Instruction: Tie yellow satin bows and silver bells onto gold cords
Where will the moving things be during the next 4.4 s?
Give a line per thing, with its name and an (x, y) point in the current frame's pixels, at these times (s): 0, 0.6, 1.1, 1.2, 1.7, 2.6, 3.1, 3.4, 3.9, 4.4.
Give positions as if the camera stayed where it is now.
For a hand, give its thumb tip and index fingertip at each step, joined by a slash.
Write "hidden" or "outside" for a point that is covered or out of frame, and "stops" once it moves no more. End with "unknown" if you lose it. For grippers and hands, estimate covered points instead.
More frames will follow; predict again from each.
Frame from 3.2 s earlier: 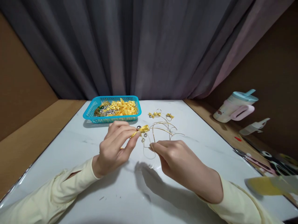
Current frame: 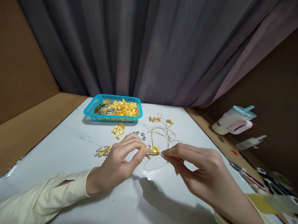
yellow satin bow with silver bell: (152, 151) (153, 151) (153, 152) (153, 152) (154, 153) (154, 157) (156, 163) (153, 153) (151, 152) (154, 159)
thin gold cord loop: (154, 156) (155, 156) (155, 157) (155, 157) (155, 158) (156, 162) (157, 168) (156, 158) (153, 158) (153, 165)
left hand: (146, 148)/(150, 159) (147, 149)/(150, 159) (148, 151)/(148, 161) (148, 151)/(148, 161) (148, 151)/(149, 161) (149, 156)/(150, 164) (152, 157)/(153, 169) (150, 148)/(152, 162) (147, 151)/(148, 163) (148, 161)/(151, 168)
right hand: (172, 156)/(163, 161) (171, 157)/(162, 164) (172, 157)/(163, 163) (172, 158)/(163, 163) (171, 156)/(161, 161) (170, 158)/(164, 167) (163, 161)/(164, 164) (172, 143)/(172, 140) (172, 164)/(169, 151) (169, 169)/(163, 171)

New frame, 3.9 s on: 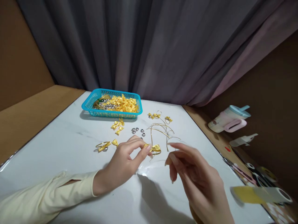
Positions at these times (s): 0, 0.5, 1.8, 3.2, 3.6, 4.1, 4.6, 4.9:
yellow satin bow with silver bell: (154, 148) (157, 154) (151, 144) (156, 152) (157, 154) (157, 159) (146, 148) (136, 148)
thin gold cord loop: (156, 153) (156, 160) (154, 151) (155, 160) (159, 163) (160, 164) (150, 160) (137, 160)
left hand: (150, 146)/(151, 158) (151, 156)/(154, 163) (148, 141)/(151, 154) (151, 151)/(150, 163) (152, 153)/(152, 163) (153, 157)/(153, 167) (147, 150)/(144, 159) (137, 148)/(134, 153)
right hand: (176, 159)/(172, 147) (172, 164)/(166, 166) (165, 173)/(167, 181) (157, 167)/(160, 174) (168, 166)/(168, 172) (168, 158)/(168, 164) (166, 162)/(163, 167) (150, 173)/(150, 178)

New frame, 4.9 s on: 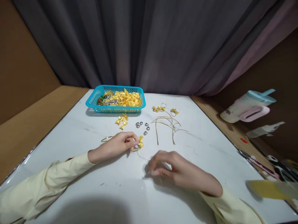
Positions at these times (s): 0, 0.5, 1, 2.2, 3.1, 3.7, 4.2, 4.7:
thin gold cord loop: (140, 154) (136, 152) hidden (138, 149) (140, 169) (137, 160) (141, 160) (141, 160)
left hand: (140, 142)/(137, 147) (135, 149)/(135, 157) unknown
right hand: (154, 167)/(154, 172) (138, 144)/(137, 141) (141, 138)/(137, 130) (150, 140)/(150, 147) (142, 170)/(145, 176) (138, 164)/(140, 171) (140, 164)/(139, 170) (146, 159)/(139, 169)

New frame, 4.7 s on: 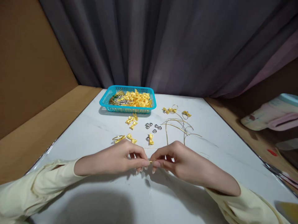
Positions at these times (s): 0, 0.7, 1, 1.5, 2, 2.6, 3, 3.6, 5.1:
yellow satin bow with silver bell: (150, 139) (150, 139) (150, 139) (150, 139) (150, 139) (150, 139) (157, 140) (174, 131) hidden
thin gold cord loop: (151, 162) (151, 165) (150, 165) (150, 164) (149, 164) (165, 145) (169, 144) (172, 139) hidden
left hand: (150, 162)/(146, 172) (149, 165)/(143, 174) (149, 165)/(145, 174) (147, 165)/(144, 175) (148, 164)/(145, 174) (156, 130)/(151, 132) (161, 133)/(155, 136) (164, 127)/(162, 127) (177, 159)/(181, 157)
right hand: (156, 162)/(149, 171) (156, 167)/(148, 174) (160, 168)/(148, 176) (157, 166)/(148, 171) (160, 166)/(149, 171) (173, 145)/(167, 151) (171, 144)/(171, 149) (177, 135)/(176, 142) (206, 175)/(215, 174)

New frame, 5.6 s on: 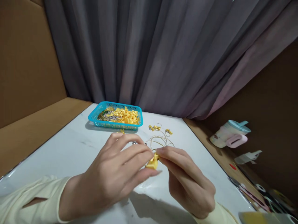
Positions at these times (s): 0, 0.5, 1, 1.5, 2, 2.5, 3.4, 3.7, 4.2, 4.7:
yellow satin bow with silver bell: (153, 162) (157, 153) (155, 152) (156, 160) (154, 160) (153, 155) (153, 157) (154, 155) (154, 148) (151, 146)
thin gold cord loop: hidden (149, 161) (153, 166) (154, 166) (156, 166) (154, 164) (157, 165) (156, 164) (153, 158) (147, 159)
left hand: (154, 170)/(156, 159) (149, 151)/(147, 159) (147, 148)/(144, 160) (150, 158)/(148, 169) (151, 163)/(152, 167) (150, 159)/(153, 164) (152, 161)/(152, 166) (151, 158)/(151, 165) (150, 152)/(150, 159) (147, 151)/(144, 160)
right hand: (169, 165)/(157, 158) (170, 155)/(160, 163) (159, 166)/(159, 173) (162, 161)/(161, 170) (166, 167)/(160, 172) (161, 159)/(156, 165) (167, 165)/(161, 166) (165, 162)/(160, 165) (162, 155)/(157, 158) (154, 157)/(153, 166)

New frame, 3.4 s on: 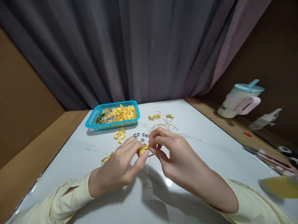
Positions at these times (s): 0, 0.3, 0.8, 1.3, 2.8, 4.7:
yellow satin bow with silver bell: (144, 149) (145, 147) (144, 140) (142, 138) (143, 173) (145, 149)
thin gold cord loop: (150, 156) (150, 155) (145, 150) (141, 152) (139, 183) (141, 158)
left hand: (144, 153)/(146, 158) (144, 150)/(146, 157) (141, 145)/(142, 151) (139, 145)/(138, 154) (139, 172)/(136, 183) (140, 153)/(136, 163)
right hand: (162, 154)/(153, 157) (160, 151)/(152, 156) (153, 145)/(149, 149) (147, 149)/(147, 158) (185, 100)/(183, 100) (190, 145)/(193, 160)

